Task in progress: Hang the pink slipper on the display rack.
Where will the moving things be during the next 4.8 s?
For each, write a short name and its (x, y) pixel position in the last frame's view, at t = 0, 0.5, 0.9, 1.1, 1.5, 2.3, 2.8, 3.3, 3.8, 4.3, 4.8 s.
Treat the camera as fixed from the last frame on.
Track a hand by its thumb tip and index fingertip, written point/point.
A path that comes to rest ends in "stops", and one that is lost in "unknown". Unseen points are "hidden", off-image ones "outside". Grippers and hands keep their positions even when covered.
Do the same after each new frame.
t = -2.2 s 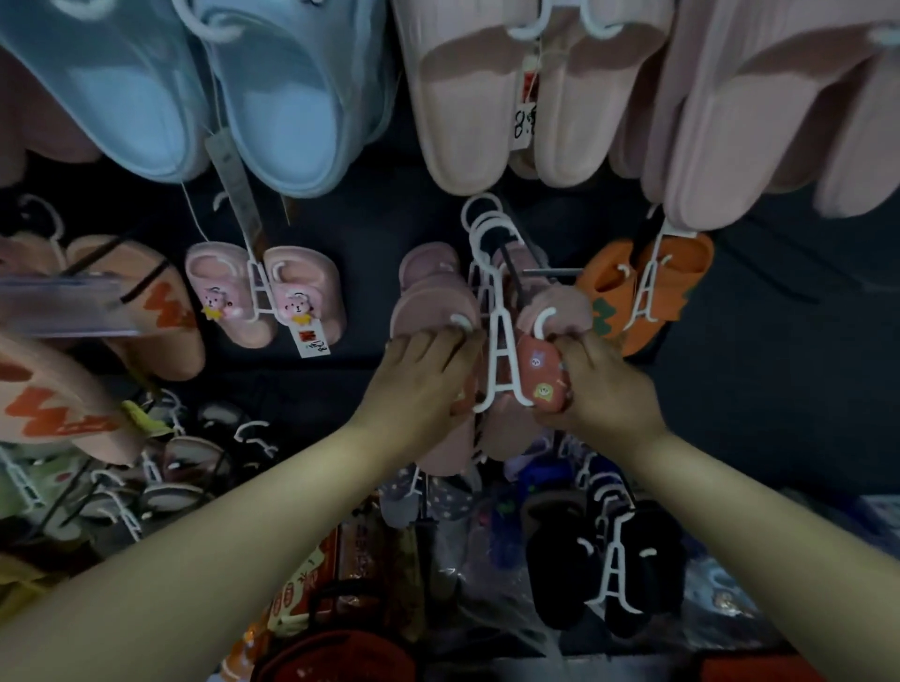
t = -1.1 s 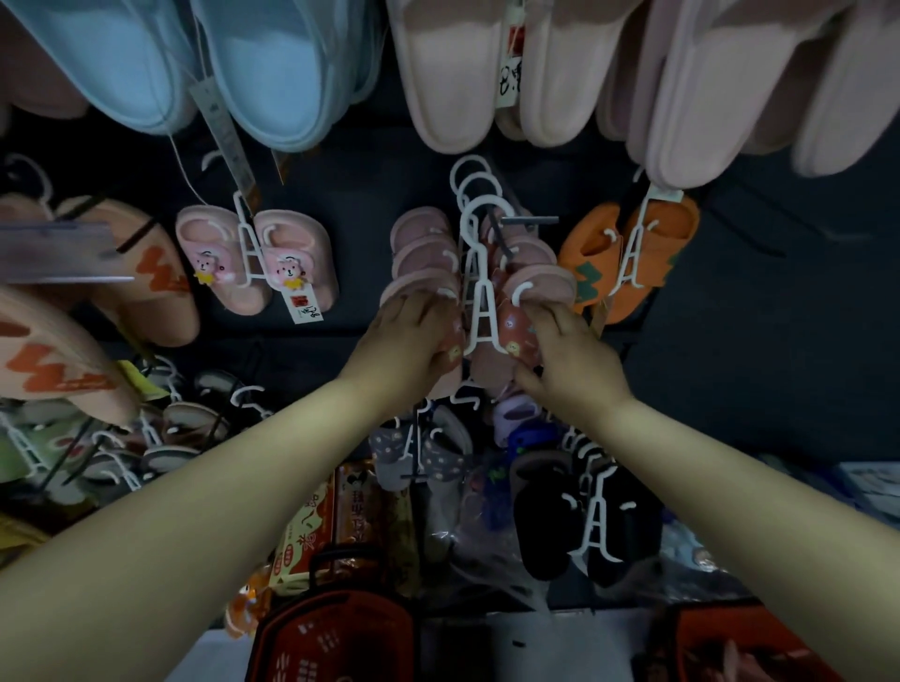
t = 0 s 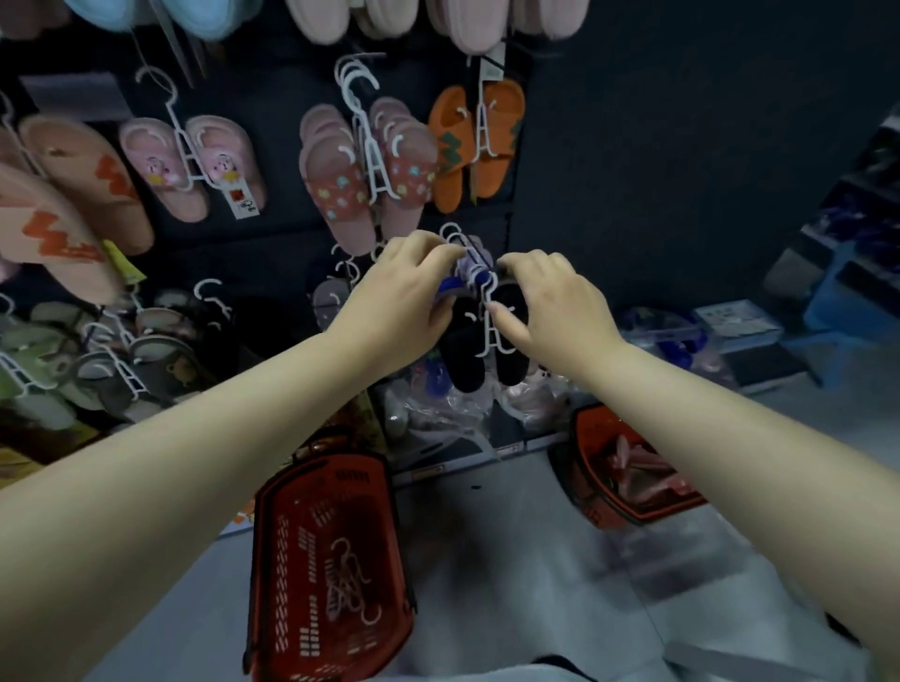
pink slipper with cartoon-print strap: (623, 464) (623, 464) (623, 464) (623, 464) (623, 464) (626, 459) (626, 472) (633, 472) (621, 499) (624, 495) (612, 489)
pink slipper with cartoon-print strap: (654, 487) (654, 487) (654, 487) (654, 487) (654, 487) (668, 472) (669, 481) (676, 480) (660, 488) stops
left hand: (442, 296)/(455, 249) (643, 333)/(646, 295) (664, 334)/(665, 310) (669, 346)/(670, 325) (672, 374)/(667, 358) (640, 442)/(626, 438) (638, 459)/(625, 458) (638, 469)/(644, 462) (623, 486)/(623, 482) (649, 484)/(637, 490) (620, 466)/(613, 477)
right hand: (490, 302)/(502, 261) (681, 344)/(683, 312) (698, 355)/(701, 337) (703, 367)/(707, 355) (699, 389)/(699, 383) (671, 473)/(660, 460) (671, 477)/(666, 471) (683, 470)/(670, 459) (675, 478)/(670, 467) (661, 485)/(672, 459) (669, 485)/(674, 465)

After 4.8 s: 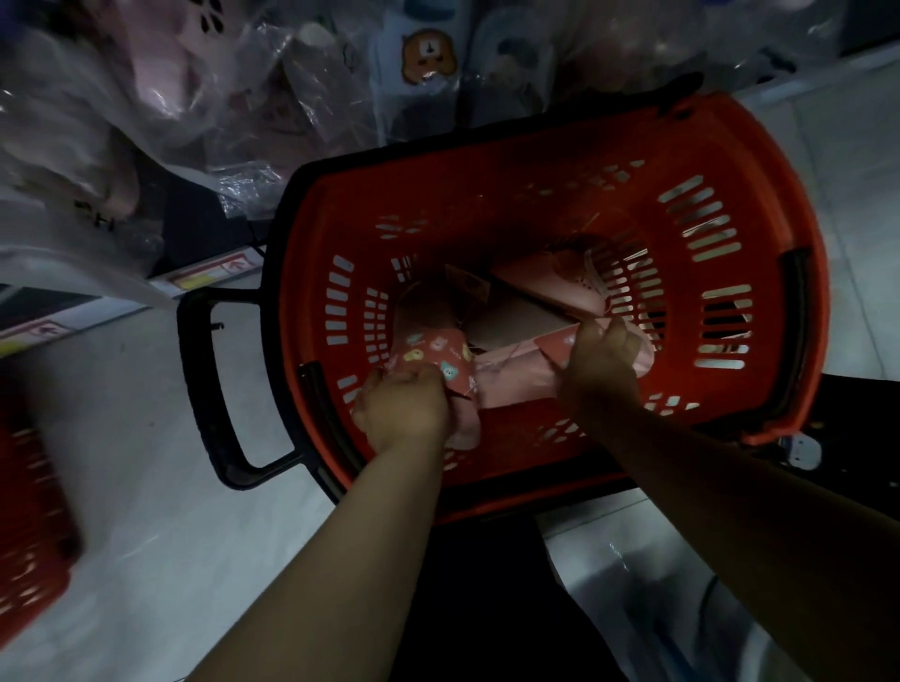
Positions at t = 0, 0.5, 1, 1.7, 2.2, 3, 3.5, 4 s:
pink slipper with cartoon-print strap: (436, 373) (410, 323) (402, 278) (509, 255) (570, 276) (75, 286) hidden outside
pink slipper with cartoon-print strap: (555, 363) (578, 319) (576, 383) (567, 439) (692, 149) (444, 178) outside outside
left hand: (429, 362)/(419, 374) (385, 320)/(381, 319) (331, 258)/(350, 259) (437, 193)/(453, 163) (690, 255)/(489, 85) unknown
right hand: (565, 366)/(594, 313) (578, 317)/(569, 260) (640, 323)/(589, 400) (548, 300)/(501, 271) (708, 142)/(691, 148) (118, 258)/(137, 282) unknown

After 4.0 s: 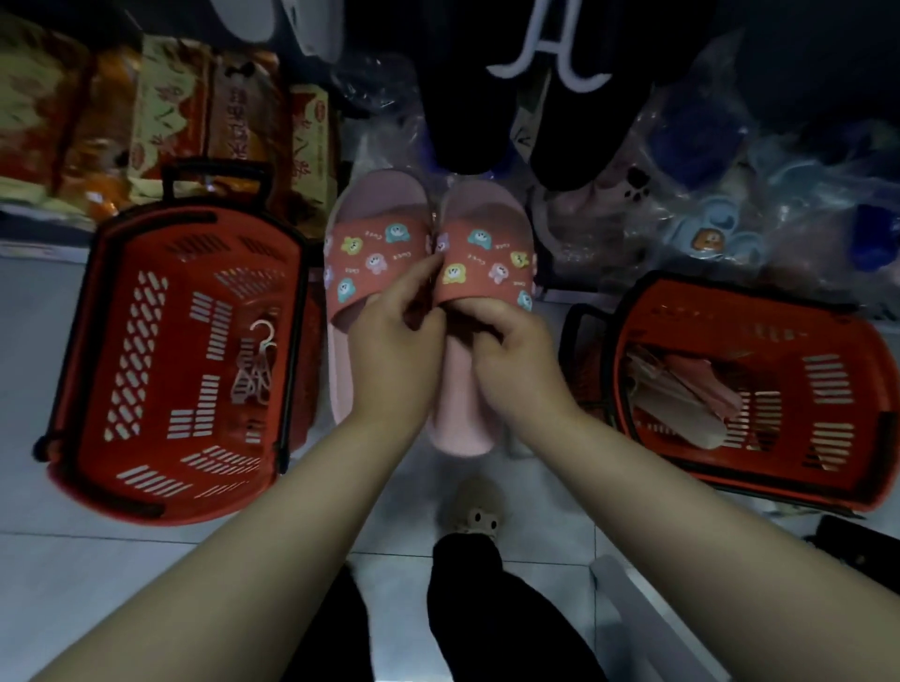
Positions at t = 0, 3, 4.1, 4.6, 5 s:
pink slipper with cartoon-print strap: (478, 288) hidden hidden hidden (199, 334)
white plastic slipper hanger: (256, 363) hidden hidden hidden (161, 321)

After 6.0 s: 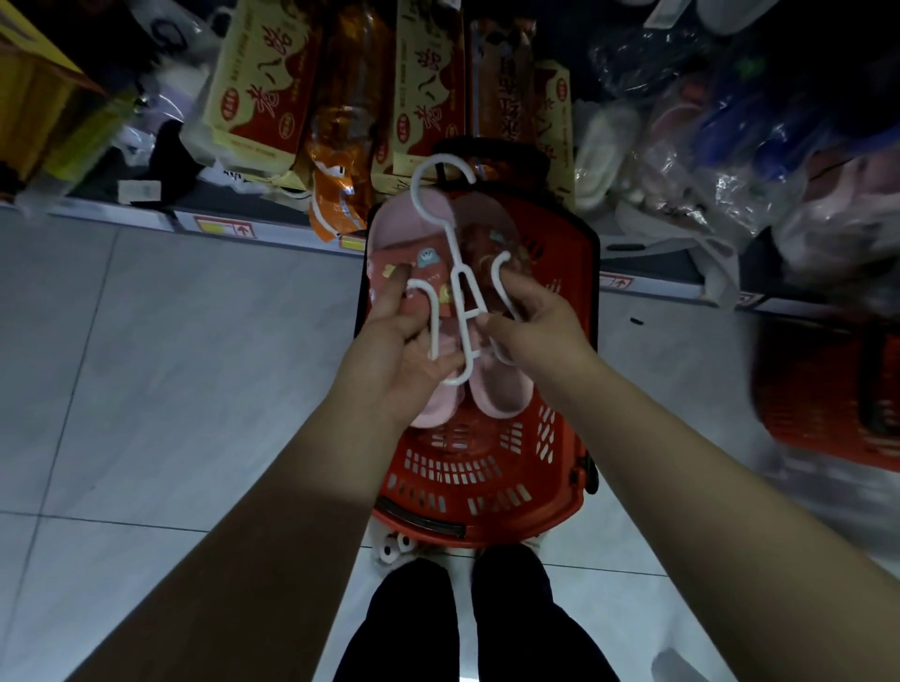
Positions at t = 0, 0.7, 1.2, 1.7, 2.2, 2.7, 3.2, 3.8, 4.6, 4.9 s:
pink slipper with cartoon-print strap: (415, 295) (396, 265) (409, 163) hidden hidden hidden hidden hidden hidden hidden
pink slipper with cartoon-print strap: (495, 302) (522, 278) (623, 137) hidden hidden hidden hidden hidden hidden hidden
white plastic slipper hanger: (461, 278) (489, 234) (614, 17) hidden hidden hidden hidden hidden hidden hidden
left hand: (433, 304)/(423, 255) (401, 265)/(396, 201) (533, 260)/(436, 23) unknown
right hand: (474, 315)/(481, 269) (535, 273)/(541, 208) (636, 144)/(647, 70) unknown

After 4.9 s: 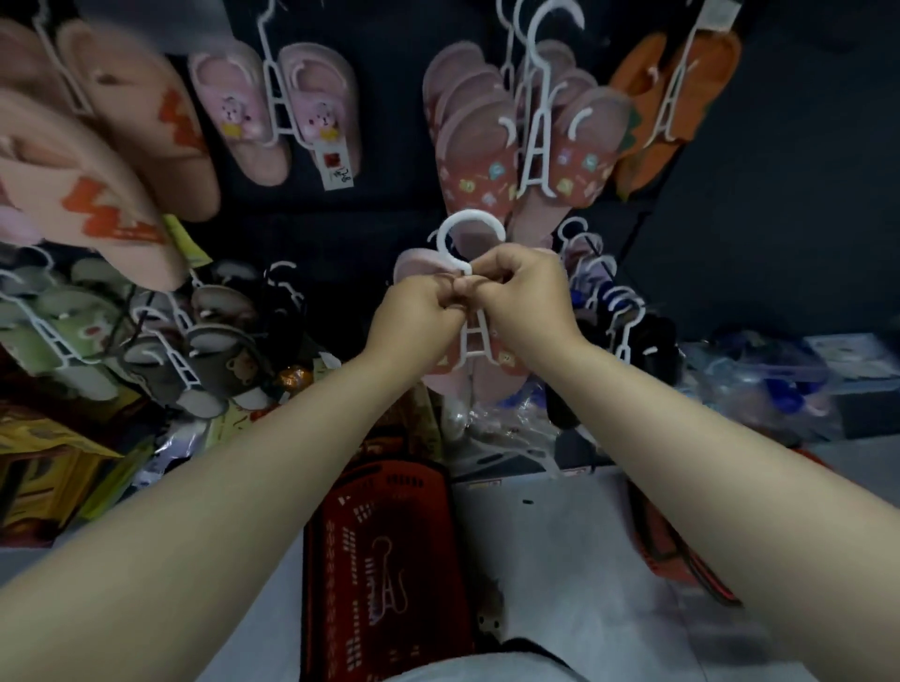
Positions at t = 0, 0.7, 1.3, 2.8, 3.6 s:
pink slipper with cartoon-print strap: (436, 330) (499, 228) (509, 176) (514, 213) (480, 334)
pink slipper with cartoon-print strap: (501, 337) (576, 219) (588, 166) (613, 211) (576, 342)
white plastic slipper hanger: (474, 302) (558, 146) (564, 98) (590, 131) (549, 303)
left hand: (457, 303)/(483, 304) (553, 138)/(558, 156) (543, 98)/(549, 114) (527, 189)/(538, 151) (421, 574)/(445, 546)
right hand: (459, 278)/(462, 276) (560, 129)/(549, 127) (559, 78)/(536, 86) (583, 192)/(589, 145) (471, 602)/(471, 549)

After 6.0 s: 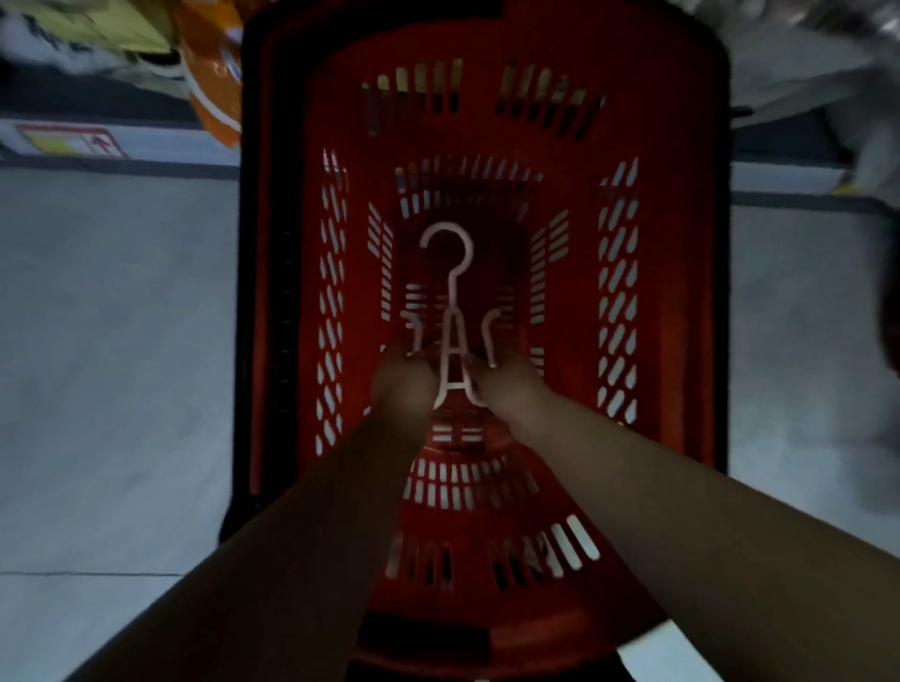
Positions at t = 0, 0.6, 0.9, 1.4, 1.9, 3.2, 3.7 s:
white plastic slipper hanger: (453, 323) (688, 337) outside hidden outside outside outside
left hand: (422, 354)/(419, 344) (631, 513)/(707, 453) unknown
right hand: (465, 347)/(473, 332) outside unknown

